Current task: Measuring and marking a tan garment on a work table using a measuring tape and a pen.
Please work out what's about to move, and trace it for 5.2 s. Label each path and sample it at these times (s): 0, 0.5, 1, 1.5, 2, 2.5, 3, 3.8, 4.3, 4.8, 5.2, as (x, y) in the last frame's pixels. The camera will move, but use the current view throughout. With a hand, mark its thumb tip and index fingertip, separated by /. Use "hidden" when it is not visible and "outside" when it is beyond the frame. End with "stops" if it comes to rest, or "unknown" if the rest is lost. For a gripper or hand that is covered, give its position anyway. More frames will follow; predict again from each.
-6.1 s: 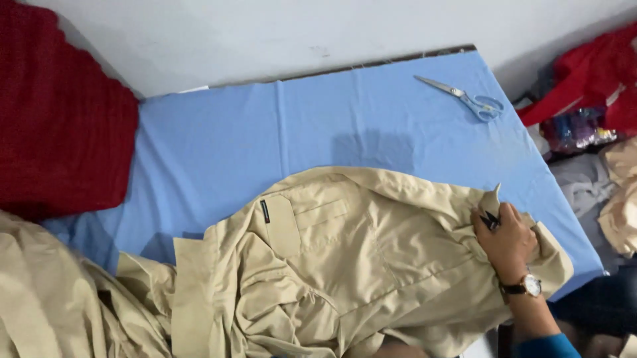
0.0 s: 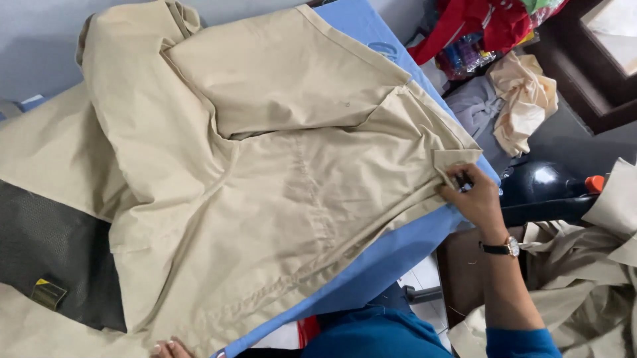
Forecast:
tan shirt with dark mesh lining: (239, 174) (242, 181) (245, 188) (247, 188) (247, 188) (248, 190) (244, 186) stops
black thread snips with blue patterned strap: (463, 180) (554, 186) (345, 146) (297, 182) (312, 246) (296, 354) (274, 301) (277, 304) (276, 302) (266, 301) (136, 197)
right hand: (441, 187)/(451, 170) (542, 186)/(550, 201) (330, 152)/(330, 135) (281, 192)/(280, 186) (297, 251)/(297, 263) outside/(307, 352) (258, 317)/(269, 315) (260, 316)/(270, 315) (260, 318)/(273, 313) (252, 323)/(273, 311) (113, 214)/(107, 203)

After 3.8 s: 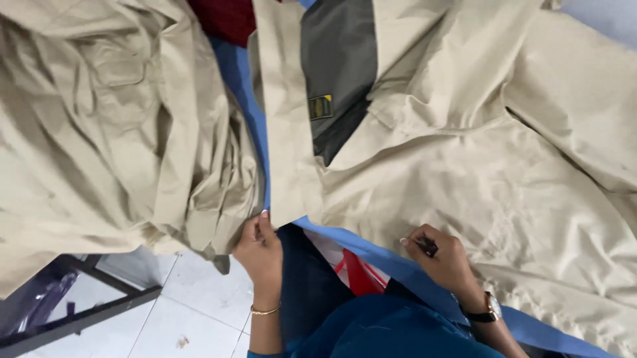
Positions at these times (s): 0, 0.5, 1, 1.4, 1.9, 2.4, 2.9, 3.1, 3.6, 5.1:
tan shirt with dark mesh lining: (473, 149) (473, 149) (473, 149) (473, 149) (460, 140) (458, 136) (461, 123) (466, 104) (457, 123) (456, 127)
black thread snips with blue patterned strap: (426, 246) (423, 244) (430, 236) (438, 86) (412, 75) (411, 77) (412, 75) (462, 59) (519, 66) (518, 76)
left hand: (263, 215)/(268, 220) (347, 328)/(345, 287) (376, 161)/(374, 159) (396, 29)/(373, 5) (375, 36)/(372, 33) (373, 32)/(370, 29) (324, 33)/(339, 51) (323, 32)/(339, 43) (434, 56)/(445, 38) (479, 52)/(479, 52)
right hand: (406, 241)/(411, 248) (401, 242)/(410, 249) (408, 239)/(428, 247) (414, 85)/(418, 74) (392, 71)/(396, 67) (392, 74)/(395, 72) (393, 73)/(397, 67) (438, 52)/(441, 45) (494, 58)/(498, 62) (492, 66)/(486, 74)

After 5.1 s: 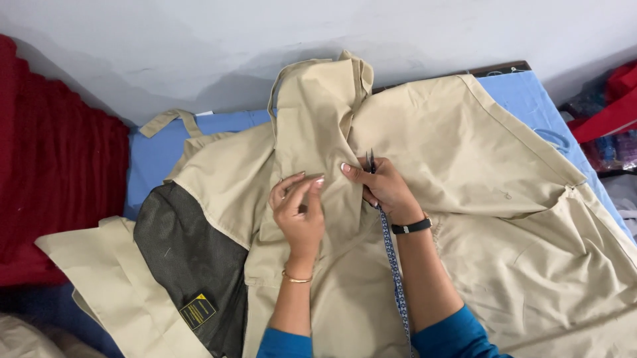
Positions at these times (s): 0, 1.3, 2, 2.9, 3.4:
tan shirt with dark mesh lining: (348, 234) (347, 234) (361, 274) stops
black thread snips with blue patterned strap: (371, 165) (379, 162) (361, 215) outside outside
left hand: (319, 180)/(319, 179) (283, 201)/(277, 200) outside outside outside
right hand: (344, 169)/(344, 172) (352, 163)/(355, 166) (333, 228)/(331, 208) outside outside

